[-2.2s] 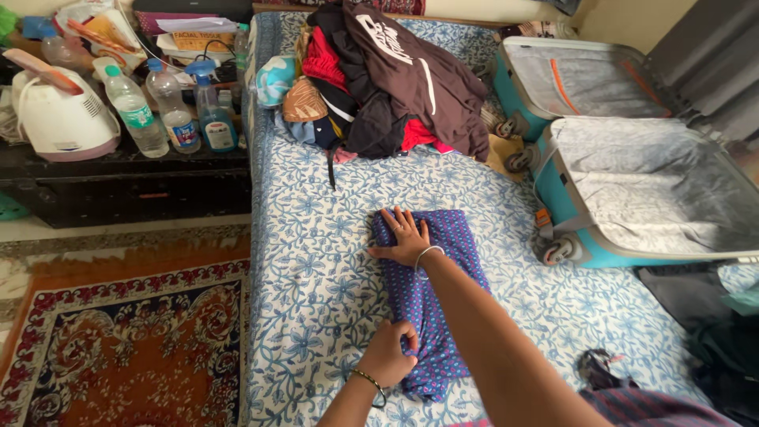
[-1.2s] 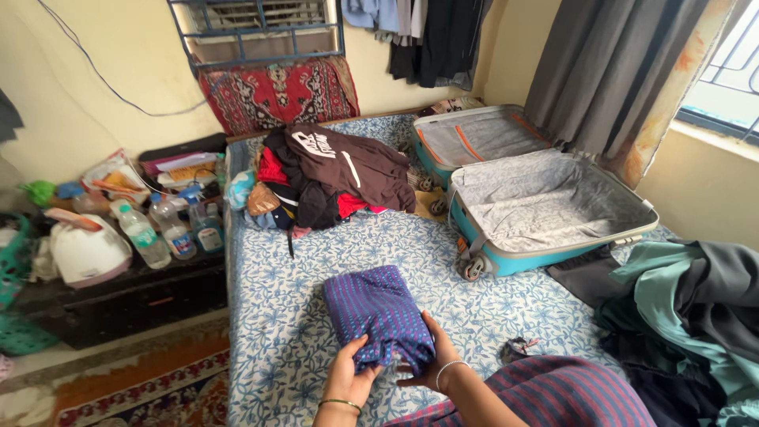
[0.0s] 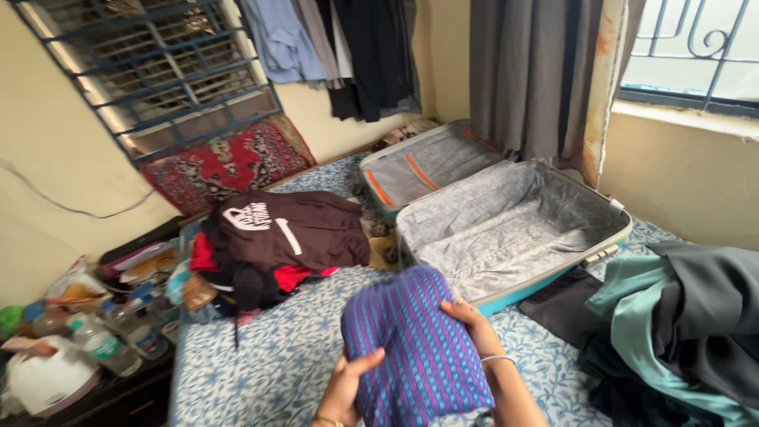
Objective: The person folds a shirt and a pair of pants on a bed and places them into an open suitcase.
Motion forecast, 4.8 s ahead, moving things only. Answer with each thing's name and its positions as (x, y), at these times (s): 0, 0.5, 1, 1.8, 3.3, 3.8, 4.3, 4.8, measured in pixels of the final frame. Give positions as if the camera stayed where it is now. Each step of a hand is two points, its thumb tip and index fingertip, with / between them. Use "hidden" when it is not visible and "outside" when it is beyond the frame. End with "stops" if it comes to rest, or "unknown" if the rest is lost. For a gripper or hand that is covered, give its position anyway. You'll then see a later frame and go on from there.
purple patterned shirt: (413, 346) (469, 205) (451, 249) (461, 252) stops
left hand: (380, 352)/(380, 337) (443, 211)/(436, 201) (439, 269)/(426, 244) (434, 237)/(426, 223) (455, 314)/(432, 268) (445, 250)/(419, 227) (447, 253)/(422, 235) (432, 309)/(420, 296)
right hand: (442, 307)/(428, 296) (540, 292)/(539, 280) (520, 294)/(514, 281) (491, 297)/(486, 285) (473, 306)/(479, 291) (471, 306)/(480, 290) (469, 304)/(479, 287) (464, 307)/(474, 288)

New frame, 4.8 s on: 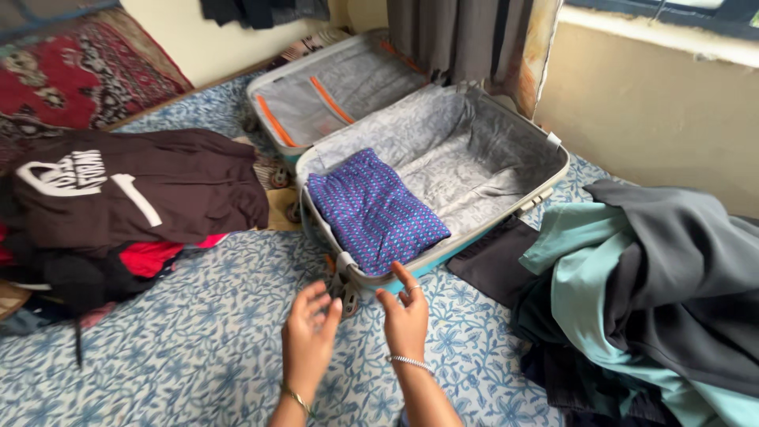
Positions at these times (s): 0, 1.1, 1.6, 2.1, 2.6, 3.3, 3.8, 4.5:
black pants: (682, 261) outside outside outside outside outside (636, 85) (662, 323)
mint green garment: (581, 273) (581, 273) (581, 273) (581, 273) (581, 273) (581, 273) outside outside
left hand: (339, 301)/(323, 283) (550, 309)/(551, 291) (567, 335)/(566, 311) (631, 375)/(590, 213) (735, 219)/(701, 142) outside outside (623, 232)/(609, 212)
right hand: (381, 292)/(394, 263) (654, 247)/(740, 221) (699, 266)/(701, 266) outside outside (746, 296)/outside outside outside

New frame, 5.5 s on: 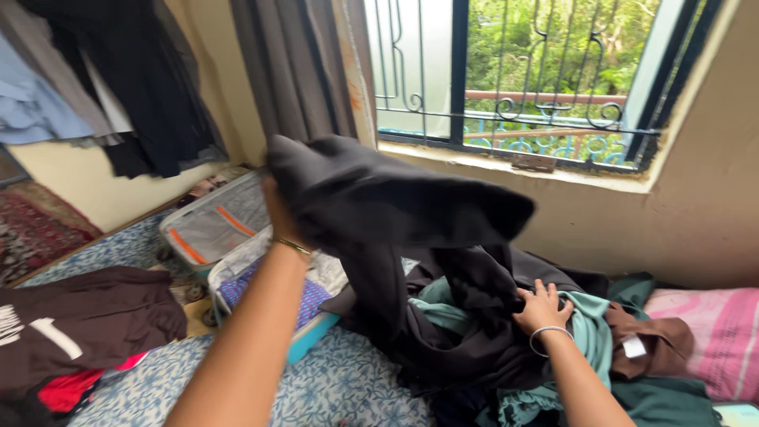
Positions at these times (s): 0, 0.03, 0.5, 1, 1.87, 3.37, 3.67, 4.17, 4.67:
black pants: (385, 219) (377, 215) (176, 233) (99, 368) outside outside outside outside outside
left hand: (289, 165)/(297, 152) (273, 161)/(281, 148) (42, 127)/(40, 104) outside outside outside outside outside outside
right hand: (512, 317)/(515, 287) (512, 316)/(514, 287) (460, 335)/(466, 300) outside/(258, 353) (154, 420)/(153, 411) outside outside outside outside

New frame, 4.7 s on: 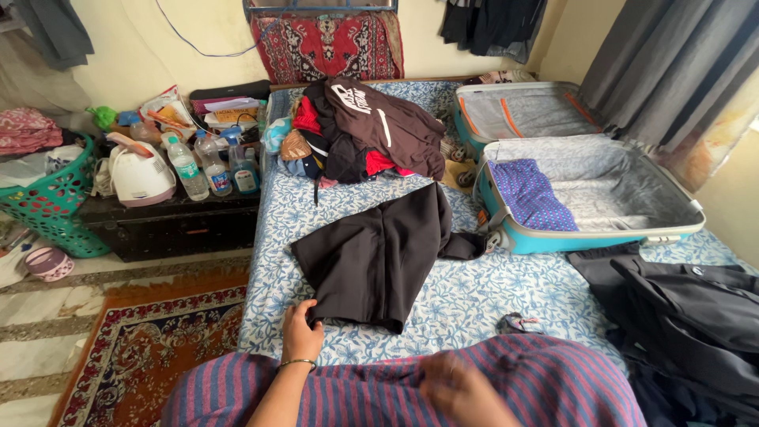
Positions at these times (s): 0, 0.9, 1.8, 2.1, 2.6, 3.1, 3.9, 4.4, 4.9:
black pants: (379, 257) (376, 256) (368, 246) (369, 253) (375, 258) (372, 263) (384, 248) (376, 245) (365, 245)
left hand: (318, 322)/(314, 302) (305, 296)/(302, 293) (276, 288)/(268, 280) (277, 300)/(275, 291) (307, 301)/(303, 304) (287, 310)/(283, 298) (380, 317)/(364, 297) (377, 309)/(346, 294) (344, 297)/(323, 261)
right hand: (426, 390)/(422, 366) (399, 326)/(413, 315) (433, 283)/(429, 281) (434, 289)/(441, 279) (446, 301)/(437, 298) (449, 313)/(448, 312) (396, 320)/(403, 300) (381, 341)/(375, 311) (393, 300)/(384, 290)

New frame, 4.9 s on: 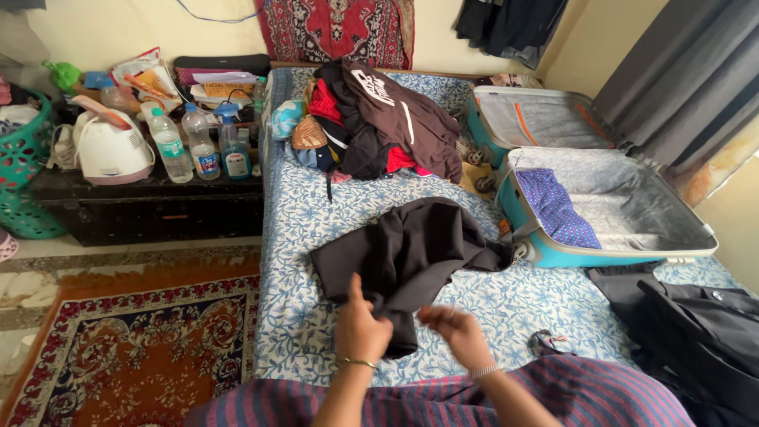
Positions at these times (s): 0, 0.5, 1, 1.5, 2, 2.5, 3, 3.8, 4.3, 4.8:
black pants: (403, 261) (378, 249) (370, 258) (367, 274) (364, 275) (350, 267) (365, 257) (399, 283) (390, 271) (390, 276)
left hand: (379, 319)/(353, 276) (290, 285)/(283, 261) (255, 285)/(259, 264) (262, 285)/(264, 264) (253, 292)/(256, 276) (240, 296)/(244, 282) (236, 294)/(241, 279) (288, 292)/(293, 270) (261, 287)/(273, 276) (267, 286)/(273, 273)
right hand: (430, 323)/(420, 310) (386, 294)/(383, 269) (384, 288)/(383, 268) (414, 276)/(427, 265) (419, 276)/(421, 272) (312, 248)/(308, 245) (296, 268)/(288, 263) (430, 325)/(430, 314) (392, 322)/(387, 318) (428, 285)/(427, 275)

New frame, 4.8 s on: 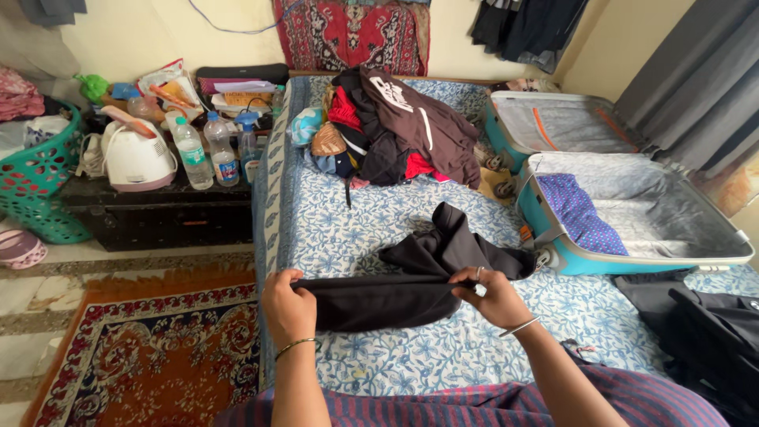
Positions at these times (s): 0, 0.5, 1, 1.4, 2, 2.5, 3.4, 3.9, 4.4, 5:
black pants: (415, 282) (417, 282) (424, 285) (418, 273) (414, 204) (422, 273) (423, 278) (425, 278) (401, 304) (393, 299)
left hand: (294, 290)/(299, 276) (304, 306)/(310, 285) (322, 304)/(317, 292) (285, 272)/(288, 260) (265, 269)/(276, 255) (281, 289)/(276, 276) (334, 287)/(336, 270) (377, 300)/(374, 290) (322, 276)/(328, 276) (275, 276)/(279, 270)
right hand: (454, 292)/(453, 282) (459, 291)/(457, 282) (462, 289)/(461, 279) (437, 314)/(435, 291) (498, 191)/(489, 178) (454, 313)/(458, 302) (402, 285)/(409, 277) (377, 300)/(383, 292) (426, 318)/(430, 297) (446, 291)/(443, 283)

